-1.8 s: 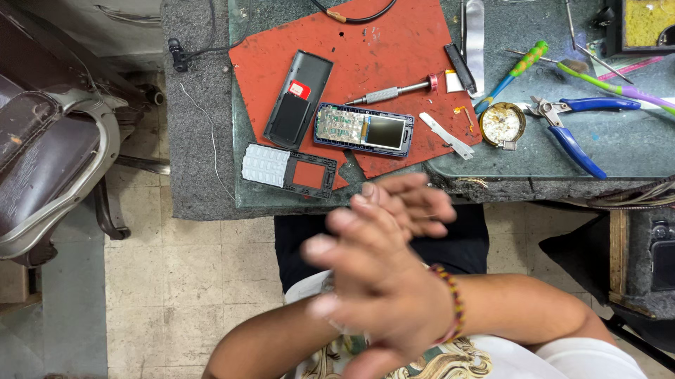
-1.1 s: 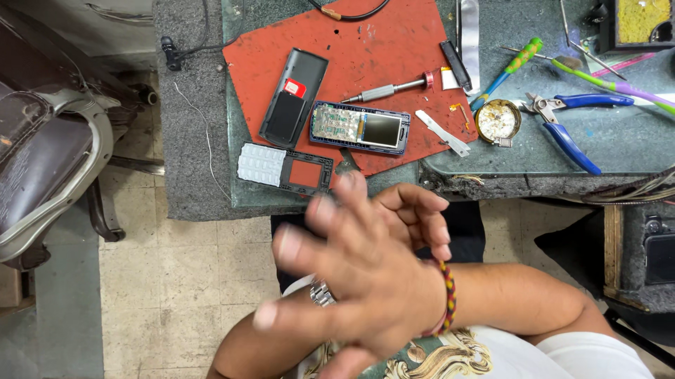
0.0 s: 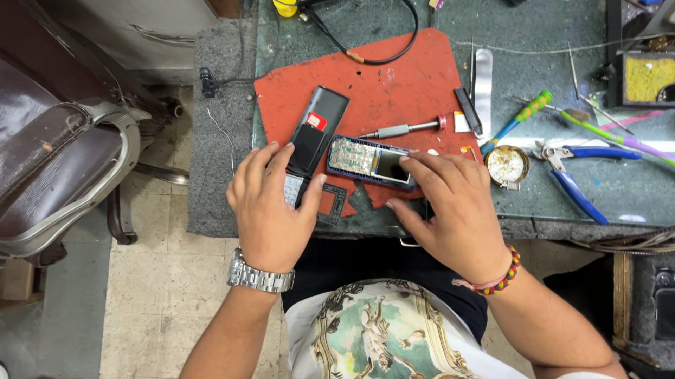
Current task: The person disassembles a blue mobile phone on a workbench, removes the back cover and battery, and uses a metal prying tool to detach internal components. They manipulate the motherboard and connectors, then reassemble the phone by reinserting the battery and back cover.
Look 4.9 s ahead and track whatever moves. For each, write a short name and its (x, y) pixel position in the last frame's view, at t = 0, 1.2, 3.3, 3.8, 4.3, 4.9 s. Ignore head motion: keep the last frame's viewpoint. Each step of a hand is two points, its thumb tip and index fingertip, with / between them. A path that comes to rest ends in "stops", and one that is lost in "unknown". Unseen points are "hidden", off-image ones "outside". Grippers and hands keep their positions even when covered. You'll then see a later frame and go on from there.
blue mobile phone body: (371, 162) (383, 185) (377, 176) (385, 182) (385, 186) (382, 189)
black phone front housing with white keypad: (303, 195) (297, 195) (273, 188) stops
dark phone back cover with battery and red SIM: (316, 131) (306, 107) stops
left hand: (319, 179)/(289, 148) (317, 227)/(301, 174) (424, 342)/(436, 309) (374, 220)/(371, 151) (375, 213)/(371, 147) (373, 216)/(355, 136)
right hand: (396, 206)/(406, 159) (419, 213)/(423, 162) (636, 348)/(651, 293) (425, 214)/(427, 166) (427, 209)/(427, 170) (426, 196)/(402, 148)

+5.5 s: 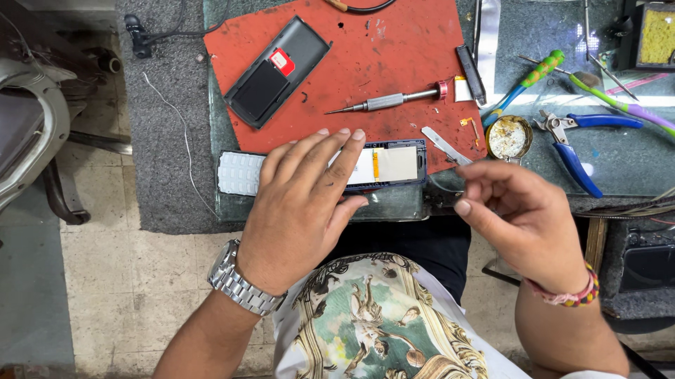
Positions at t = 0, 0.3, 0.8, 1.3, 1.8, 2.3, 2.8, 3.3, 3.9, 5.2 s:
blue mobile phone body: (374, 165) (372, 166) (285, 154) (196, 202) (327, 180) (322, 177) (322, 177) (322, 177) (322, 177) (331, 177)
black phone front housing with white keypad: (244, 174) (244, 174) (244, 174) (290, 173) (414, 31) stops
slotted metal scalpel blade: (447, 147) (447, 147) (447, 147) (447, 147) (447, 147) (447, 147) (453, 154) (461, 150) (468, 140) (435, 161)
left hand: (362, 205)/(358, 134) (362, 202)/(362, 133) (287, 196)/(240, 127) (204, 245)/(114, 201) (312, 216)/(289, 157) (325, 244)/(319, 221) (311, 258)/(312, 232) (282, 231)/(261, 216) (249, 224)/(248, 228) (348, 213)/(334, 181)
right hand: (464, 210)/(464, 174) (479, 224)/(479, 196) (397, 219)/(402, 188) (330, 198)/(319, 150) (446, 70)/(463, 32) (509, 145)/(522, 134) (474, 173)/(484, 155) (476, 173)/(479, 156) (483, 163)/(490, 150) (472, 159)/(474, 151)

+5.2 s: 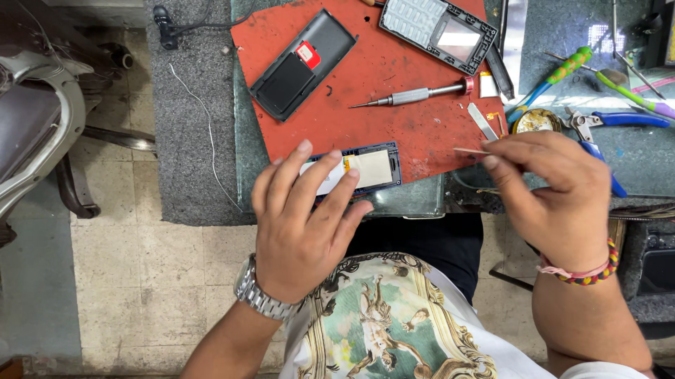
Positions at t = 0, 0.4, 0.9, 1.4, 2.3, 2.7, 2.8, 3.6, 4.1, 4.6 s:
slotted metal scalpel blade: (475, 152) (433, 149) (397, 148) (390, 148) (389, 140) (388, 141) (388, 140) (397, 183) (393, 184) hidden
left hand: (365, 209)/(353, 176) (365, 200)/(346, 155) (369, 202)/(342, 144) stops
right hand: (492, 157)/(494, 148) (449, 161)/(448, 148) (420, 159)/(408, 141) (421, 172)/(397, 147) (407, 144)/(393, 136) (406, 140)/(396, 133) (412, 138)/(402, 130) (417, 190)/(404, 177) (416, 192)/(400, 178) (412, 204)/(395, 188)

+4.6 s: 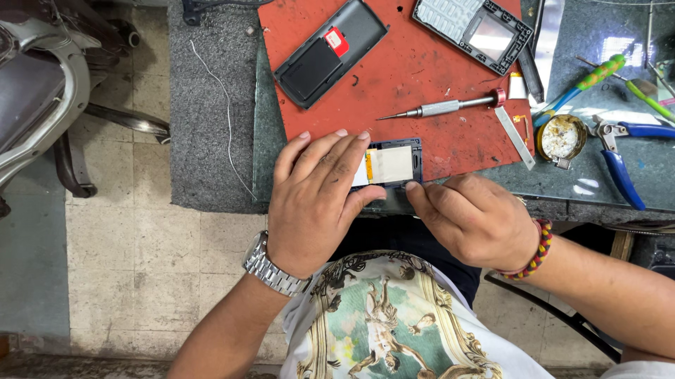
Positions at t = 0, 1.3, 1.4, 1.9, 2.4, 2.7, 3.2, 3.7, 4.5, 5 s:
slotted metal scalpel blade: hidden hidden (424, 184) (433, 169) (429, 165) (433, 166) (435, 162) (437, 163) (432, 162) (432, 163)
left hand: (383, 194)/(363, 135) (373, 198)/(355, 127) (370, 200)/(352, 128) (358, 201)/(339, 124) (356, 199)/(338, 124) unknown
right hand: (425, 203)/(410, 186) (415, 195)/(417, 191) (434, 185)/(438, 182) (442, 174)/(445, 167) (439, 175)/(441, 165) (442, 174)/(445, 165) (445, 171)/(449, 160) (447, 170)/(452, 163) (445, 169)/(448, 162) (443, 169)/(444, 161)

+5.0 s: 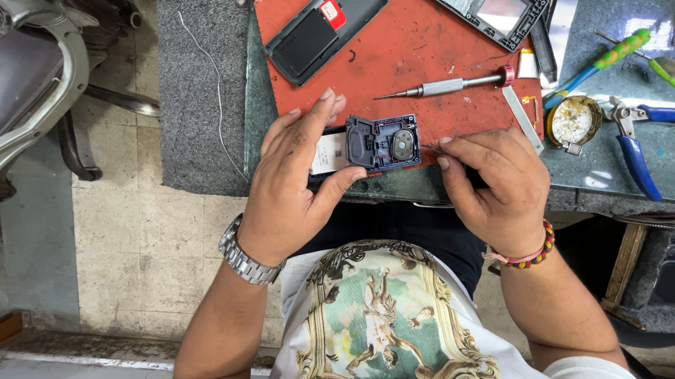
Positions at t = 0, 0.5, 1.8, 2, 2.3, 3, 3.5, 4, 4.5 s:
left hand: (364, 174)/(328, 91) (375, 174)/(330, 90) (358, 178)/(336, 104) (360, 179)/(337, 105) (362, 181)/(338, 104) (362, 180)/(338, 103) (374, 180)/(334, 90) (370, 186)/(329, 90) (361, 182)/(326, 91)
right hand: (447, 155)/(447, 146) (442, 155)/(442, 145) outside outside (497, 270)/(514, 265) (426, 185)/(427, 176) (404, 186)/(371, 166) (432, 170)/(407, 151) (448, 160)/(437, 140)

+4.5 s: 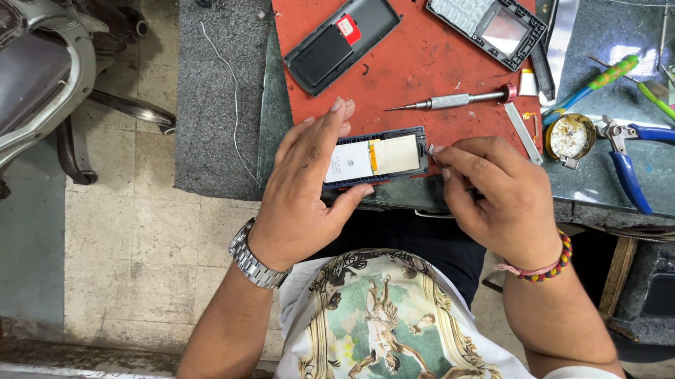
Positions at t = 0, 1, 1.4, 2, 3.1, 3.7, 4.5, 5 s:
slotted metal scalpel blade: (435, 154) (438, 161) (464, 190) (456, 206) (451, 201) (449, 201) (440, 194) (416, 218)
left hand: (366, 190)/(338, 101) (367, 193)/(333, 101) (367, 193)/(336, 102) (366, 196)/(338, 101) (306, 180)/(296, 93) (285, 200)/(293, 172) (339, 236)/(345, 222) (363, 197)/(347, 166)
right hand: (451, 171)/(440, 151) (444, 174)/(451, 159) (470, 173)/(480, 170) (468, 194)/(473, 187) (463, 205)/(457, 193) (462, 204)/(455, 193) (454, 200)/(447, 153) (427, 223)/(416, 164)

